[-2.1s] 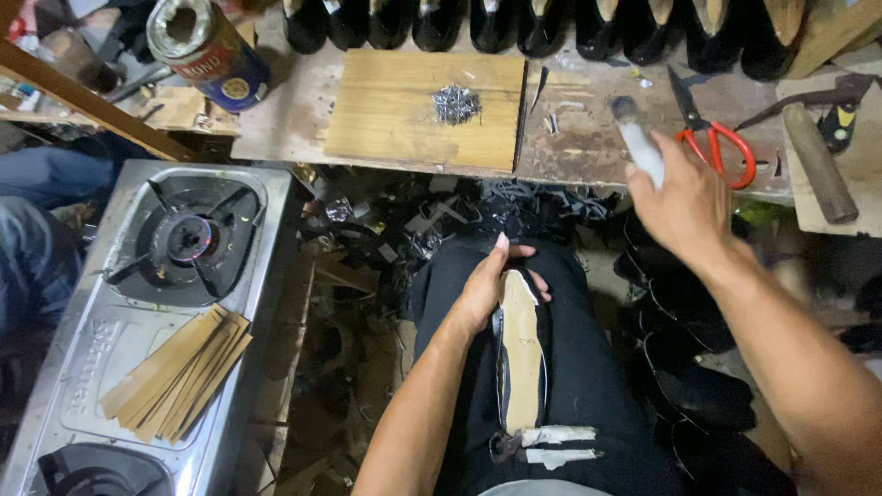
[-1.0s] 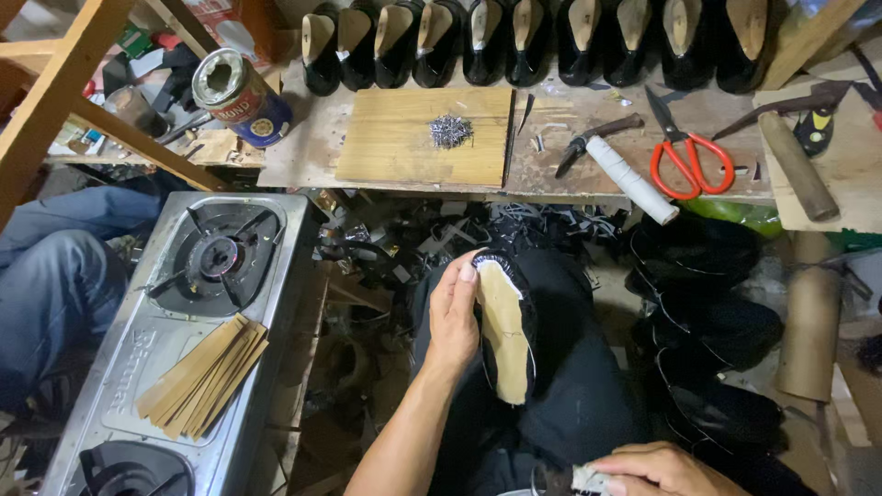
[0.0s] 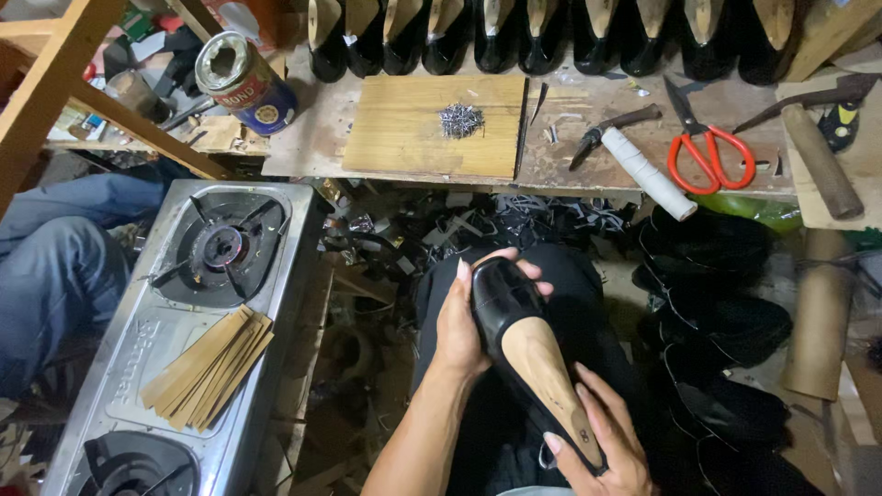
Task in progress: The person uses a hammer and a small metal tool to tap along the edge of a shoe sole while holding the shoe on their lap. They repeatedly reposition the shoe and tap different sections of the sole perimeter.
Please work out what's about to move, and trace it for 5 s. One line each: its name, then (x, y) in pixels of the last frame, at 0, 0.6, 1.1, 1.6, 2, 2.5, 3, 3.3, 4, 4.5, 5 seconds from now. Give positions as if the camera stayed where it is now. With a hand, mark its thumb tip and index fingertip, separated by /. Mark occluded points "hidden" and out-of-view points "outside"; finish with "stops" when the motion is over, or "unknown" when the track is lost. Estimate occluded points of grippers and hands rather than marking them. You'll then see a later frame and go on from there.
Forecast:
black shoe on wooden last: (535, 361) (567, 389) (547, 409) (558, 406) (556, 404) (556, 406) (545, 400) (538, 395) (514, 382) (549, 387) (530, 385)
metal pincers with white-wrapped handles: hidden (599, 478) (599, 478) (599, 478) (599, 478) (599, 478) (599, 478) (599, 478) (613, 433) (605, 392) (583, 374)
left hand: (461, 262)/(515, 249) (508, 345)/(519, 288) (557, 418)/(541, 317) (559, 437)/(558, 323) (562, 425)/(559, 329) (561, 423)/(553, 327) (556, 416)/(539, 320) (546, 413)/(523, 307) (520, 352)/(483, 284) (567, 380)/(528, 291) (542, 358)/(502, 287)
right hand: (553, 441)/(582, 383) (558, 438)/(574, 324) (557, 397)/(557, 316) (561, 424)/(540, 329) (557, 417)/(539, 344) (560, 419)/(543, 352) (544, 408)/(532, 341) (548, 403)/(529, 323) (633, 455)/(618, 410) (617, 415)/(599, 413) (569, 383)/(567, 379)

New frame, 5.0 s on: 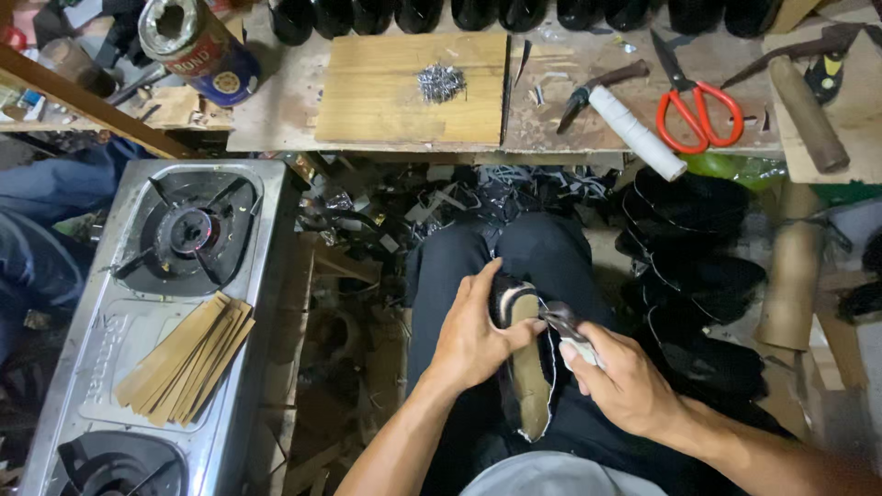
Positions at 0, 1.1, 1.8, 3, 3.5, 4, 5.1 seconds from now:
black shoe on wooden last: (524, 355) (521, 337) (590, 385) (525, 326) (511, 331) (513, 335) (529, 328)
metal pincers with white-wrapped handles: (577, 342) (599, 322) (694, 424) (569, 328) (539, 312) (572, 344) (573, 329)
left hand: (535, 329)/(491, 259) (540, 353)/(496, 270) (592, 424)/(590, 328) (533, 316)/(509, 256) (513, 305)/(492, 250) (519, 310)/(490, 249) (538, 317)/(519, 254)
right hand: (562, 351)/(560, 348) (597, 330)/(589, 345) (695, 447)/(710, 442) (556, 333)/(570, 345) (536, 322)/(542, 331) (571, 355)/(579, 352) (571, 333)/(560, 332)

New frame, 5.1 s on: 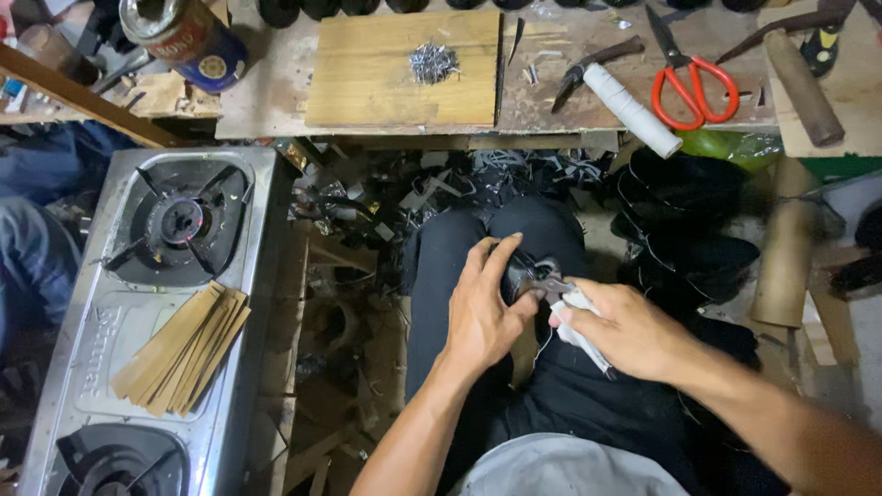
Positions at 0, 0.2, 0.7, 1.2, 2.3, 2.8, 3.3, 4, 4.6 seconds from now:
black shoe on wooden last: (526, 310) (534, 308) (536, 303) (535, 309) (520, 334) (539, 333) (547, 328) (562, 367) (570, 343)
metal pincers with white-wrapped handles: (571, 310) (581, 309) (579, 300) (586, 314) (579, 366) (606, 368) (615, 365) (643, 399) (664, 378)
left hand: (535, 299)/(516, 236) (544, 303)/(528, 233) (552, 307)/(536, 234) (545, 302)/(526, 238) (518, 333)/(509, 273) (545, 348)/(531, 272) (552, 351)/(544, 270) (551, 386)/(523, 291) (544, 386)/(541, 305)
right hand: (568, 314)/(558, 314) (589, 320)/(578, 299) (583, 322)/(570, 290) (615, 339)/(582, 291) (567, 370)/(553, 368) (604, 376)/(584, 372) (603, 367)/(591, 372) (619, 401)/(614, 393) (651, 379)/(643, 382)

